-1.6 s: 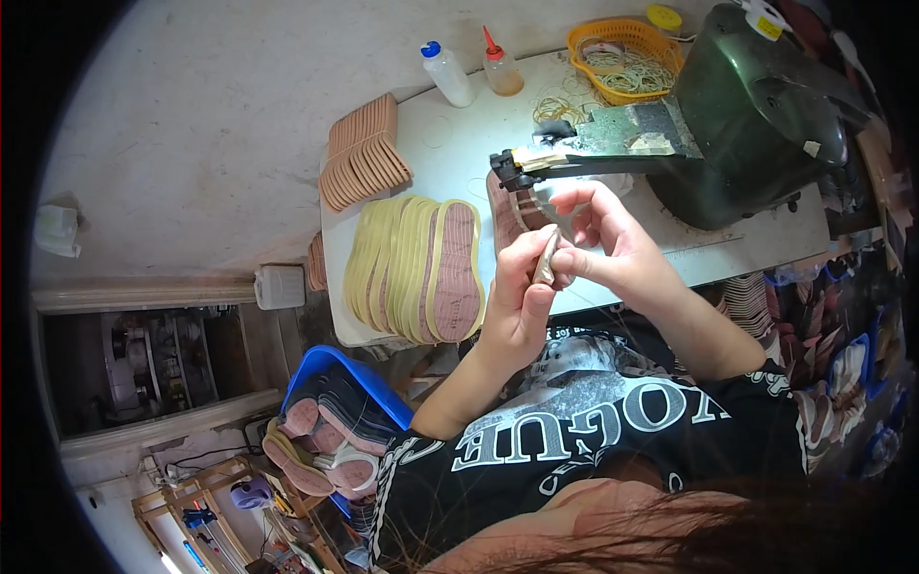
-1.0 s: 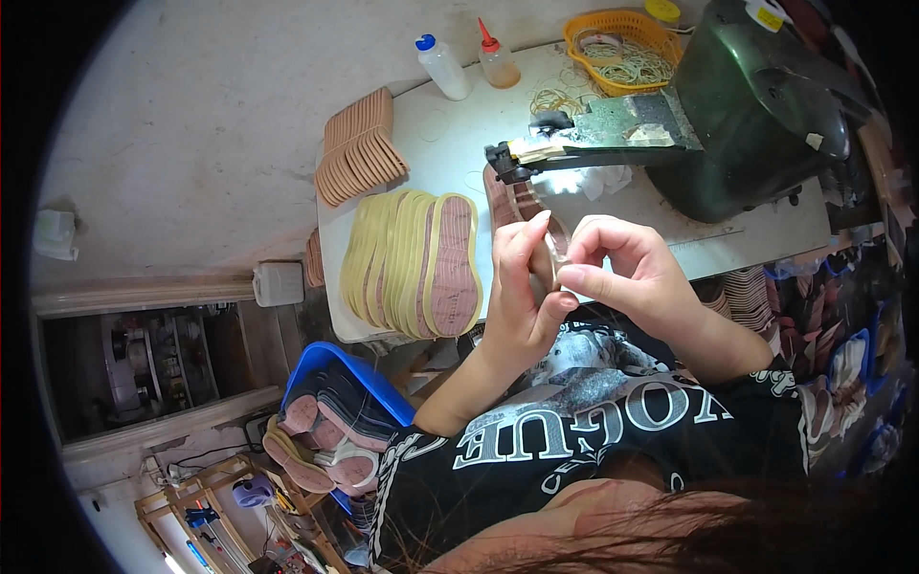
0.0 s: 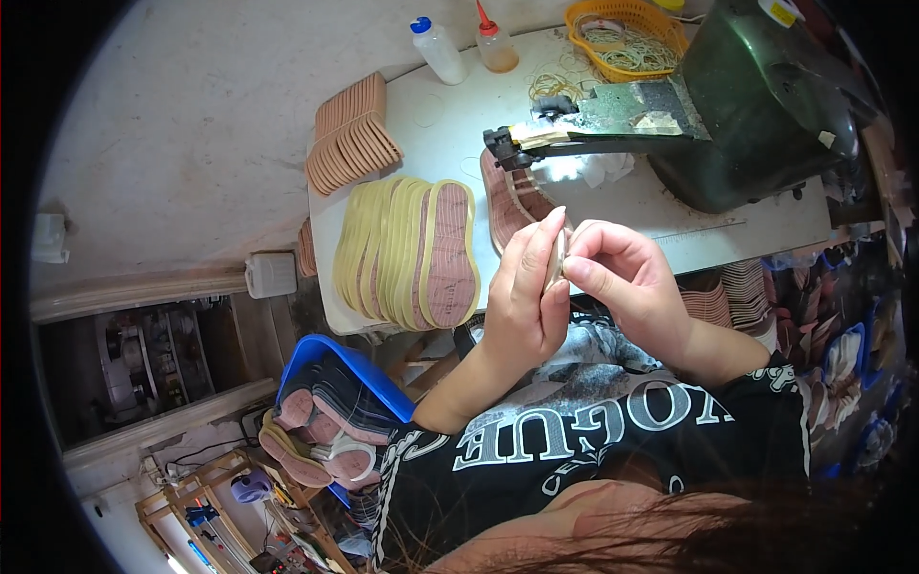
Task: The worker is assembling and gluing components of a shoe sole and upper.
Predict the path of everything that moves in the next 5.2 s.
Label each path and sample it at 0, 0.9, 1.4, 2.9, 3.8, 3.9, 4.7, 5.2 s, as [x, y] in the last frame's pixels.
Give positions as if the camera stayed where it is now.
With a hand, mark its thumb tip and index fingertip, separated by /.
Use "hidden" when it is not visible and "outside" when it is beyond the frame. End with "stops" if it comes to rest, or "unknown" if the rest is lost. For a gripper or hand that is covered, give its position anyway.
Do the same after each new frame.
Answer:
pink insole with folded beige edging: [556, 261] [573, 281] [569, 282] [526, 241] [529, 243] [531, 244] [535, 258] [527, 265]
left hand: [567, 275]/[553, 213] [567, 268]/[600, 264] [578, 290]/[591, 286] [541, 285]/[515, 186] [546, 272]/[530, 204] [543, 271]/[531, 207] [530, 258]/[545, 242] [546, 283]/[529, 222]
right hand: [576, 268]/[572, 273] [591, 247]/[586, 246] [595, 273]/[590, 258] [553, 264]/[556, 215] [544, 267]/[547, 225] [545, 267]/[552, 223] [550, 256]/[559, 237] [554, 259]/[544, 232]

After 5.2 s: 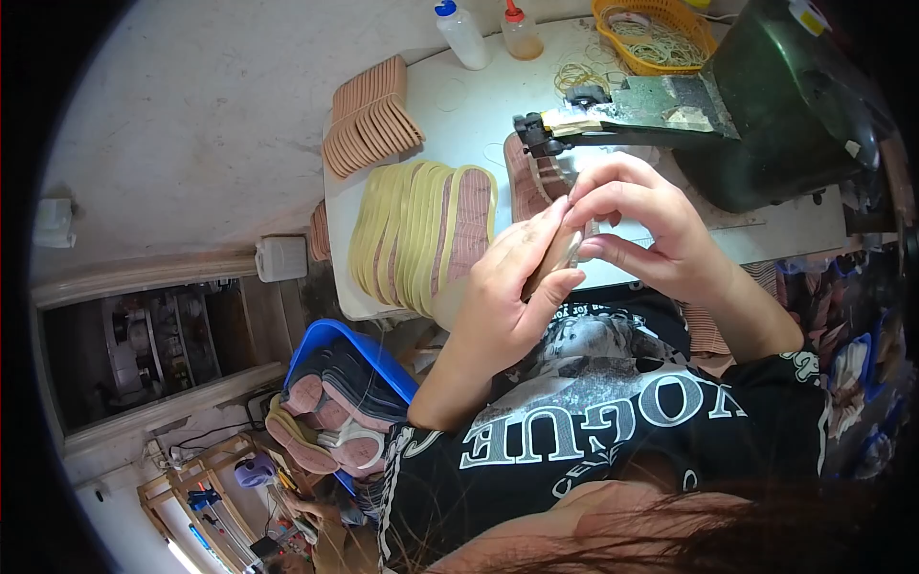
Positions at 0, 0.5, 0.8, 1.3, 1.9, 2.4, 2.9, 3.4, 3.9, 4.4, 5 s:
pink insole with folded beige edging: [559, 254] [555, 243] [549, 245] [534, 236] [531, 114] [498, 106] [488, 228] [522, 209] hidden hidden hidden
pink insole with yellow-beige edging: [470, 230] [470, 230] [470, 230] [470, 230] [470, 230] [470, 230] [470, 235] [471, 238] [459, 253] [527, 227] [507, 144]
pink insole with yellow-beige edging: hidden hidden hidden hidden hidden hidden hidden [447, 218] [502, 262] stops
left hand: [576, 274]/[560, 210] [552, 272]/[541, 261] [531, 251]/[517, 241] [521, 237]/[508, 222] [535, 102]/[511, 85] [504, 98]/[468, 96] [460, 191]/[479, 201] [494, 258]/[456, 223] [479, 222]/[455, 194] [542, 233]/[535, 209] [514, 123]/[505, 112]
right hand: [587, 250]/[578, 221] [598, 235]/[598, 223] [605, 221]/[600, 230] [600, 232]/[568, 237] [565, 162]/[534, 176] [562, 123]/[537, 153] [540, 287]/[538, 250] [539, 259]/[541, 210] [523, 261]/[523, 238] [561, 247]/[566, 267] [563, 229]/[550, 227]

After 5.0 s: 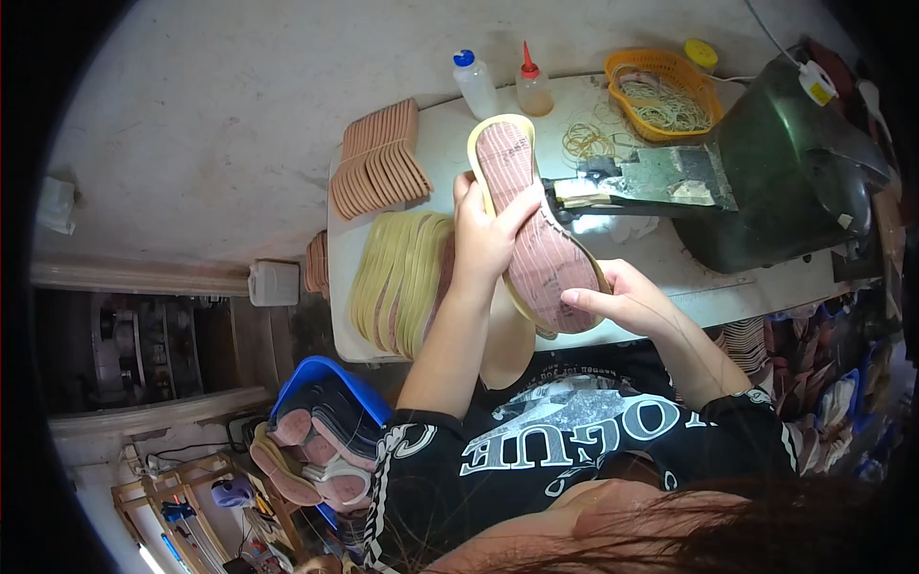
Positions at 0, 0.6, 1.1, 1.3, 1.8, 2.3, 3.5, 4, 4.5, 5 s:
pink insole with yellow-beige edging: [530, 230] [564, 198] [557, 187] [545, 182] [526, 182] [511, 218] [570, 216] [562, 177] [546, 157] [502, 208]
left hand: [526, 190]/[517, 177] [565, 149]/[548, 147] [548, 110]/[520, 98] [544, 190]/[548, 161] [544, 185]/[515, 171] [542, 191]/[516, 193] [554, 183]/[530, 207] [540, 138]/[501, 155] [552, 179]/[546, 159] [553, 201]/[526, 203]
right hand: [566, 297]/[552, 293] [590, 255]/[572, 249] [563, 236]/[545, 244] [556, 223]/[536, 231] [572, 202]/[542, 212] [569, 185]/[542, 191] [582, 311]/[573, 317] [568, 234]/[551, 240] [576, 198]/[549, 214] [578, 194]/[549, 210]

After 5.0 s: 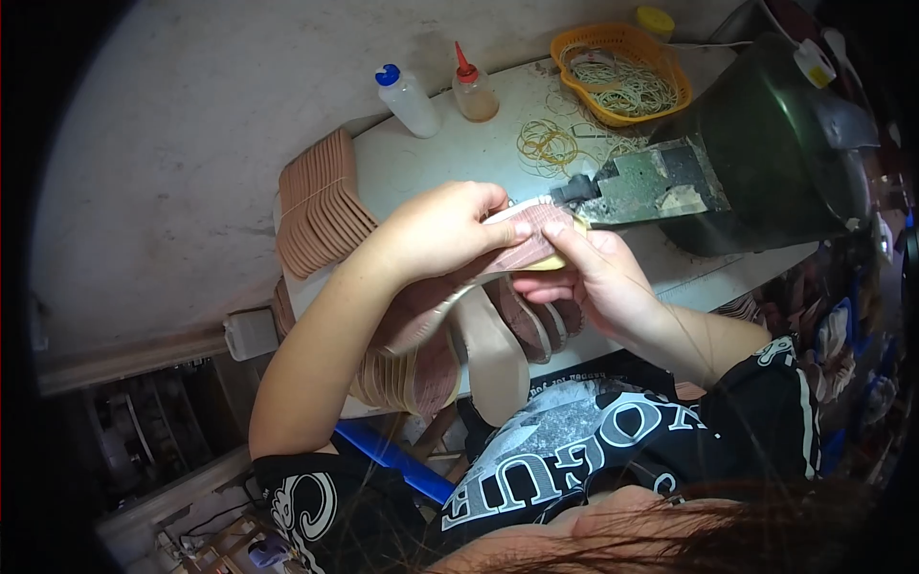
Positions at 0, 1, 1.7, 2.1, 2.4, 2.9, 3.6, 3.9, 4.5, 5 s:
pink insole with yellow-beige edging: [474, 270] [555, 247] [508, 285] [532, 324] stops
pink insole with yellow-beige edging: [488, 349] [488, 349] [474, 313] [467, 318] [487, 353] [499, 302] [527, 241] [534, 224] [519, 223] [502, 213]
left hand: [527, 231]/[496, 236] [514, 167]/[476, 215] [508, 370]/[477, 338] [468, 388]/[439, 350] [450, 344]/[457, 312] [508, 307]/[495, 278] [518, 180]/[509, 177] [524, 161]/[509, 163] [507, 129]/[468, 115] [509, 207]/[482, 179]
right hand: [556, 222]/[524, 241] [598, 259]/[574, 267] [541, 321]/[544, 282] [520, 393]/[492, 368] [553, 417]/[517, 395] [534, 339]/[542, 350] [573, 283]/[558, 291] [592, 272]/[568, 272] [555, 271]/[532, 290] [554, 229]/[521, 253]

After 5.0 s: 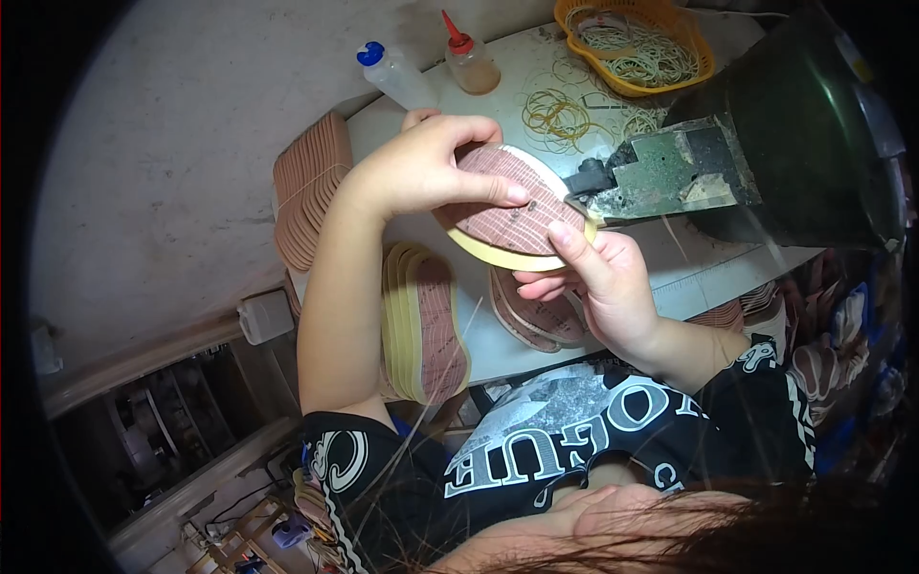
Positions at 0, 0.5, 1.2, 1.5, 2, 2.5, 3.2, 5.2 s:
pink insole with yellow-beige edging: [505, 204] [493, 288] [591, 315] [574, 287] [553, 234] [522, 200] [481, 280] [494, 333]
left hand: [513, 197]/[481, 165] [532, 233]/[498, 239] [566, 251]/[535, 274] [538, 223]/[510, 248] [503, 139]/[481, 176] [533, 194]/[527, 169] [519, 220]/[493, 224] [466, 329]/[422, 312]
right hand: [563, 225]/[526, 251] [569, 229]/[545, 253] [583, 264]/[563, 263] [603, 361]/[593, 363] [579, 281]/[546, 285] [562, 233]/[528, 242] [566, 211]/[529, 231] [538, 314]/[554, 305]

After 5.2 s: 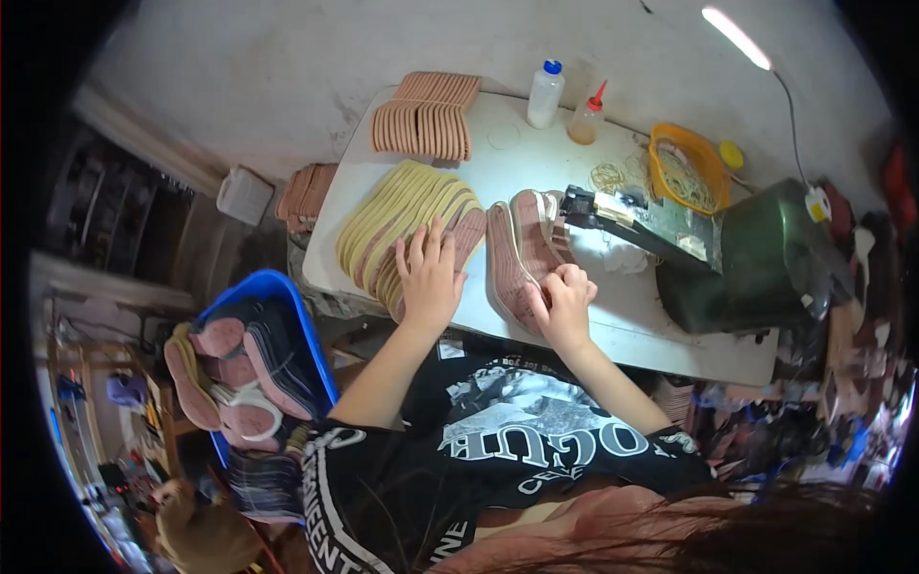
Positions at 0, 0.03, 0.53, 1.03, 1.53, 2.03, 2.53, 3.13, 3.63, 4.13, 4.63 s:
pink insole with yellow-beige edging: [507, 270] [509, 270] [519, 260] [537, 304] stops
pink insole with yellow-beige edging: [457, 247] [457, 247] [448, 244] [541, 234] [584, 282] [579, 256] [589, 209] [599, 214] [591, 203] [588, 188] [571, 181]
left hand: [463, 276]/[448, 236] [463, 277]/[451, 236] [445, 255]/[438, 227] [505, 243]/[502, 222] [595, 257]/[592, 237] [601, 234]/[587, 213] [604, 196]/[574, 177] [608, 169]/[575, 157] [604, 130]/[592, 142] [588, 200]/[579, 180] [582, 193]/[563, 180]
right hand: [530, 291]/[544, 293] [530, 290]/[544, 294] [535, 315]/[547, 274] [544, 315]/[539, 282] [601, 282]/[566, 289] [585, 274]/[575, 284] [590, 257]/[578, 249] [612, 260]/[600, 244] [597, 238]/[579, 230] [606, 223]/[590, 215] [611, 215]/[588, 210]

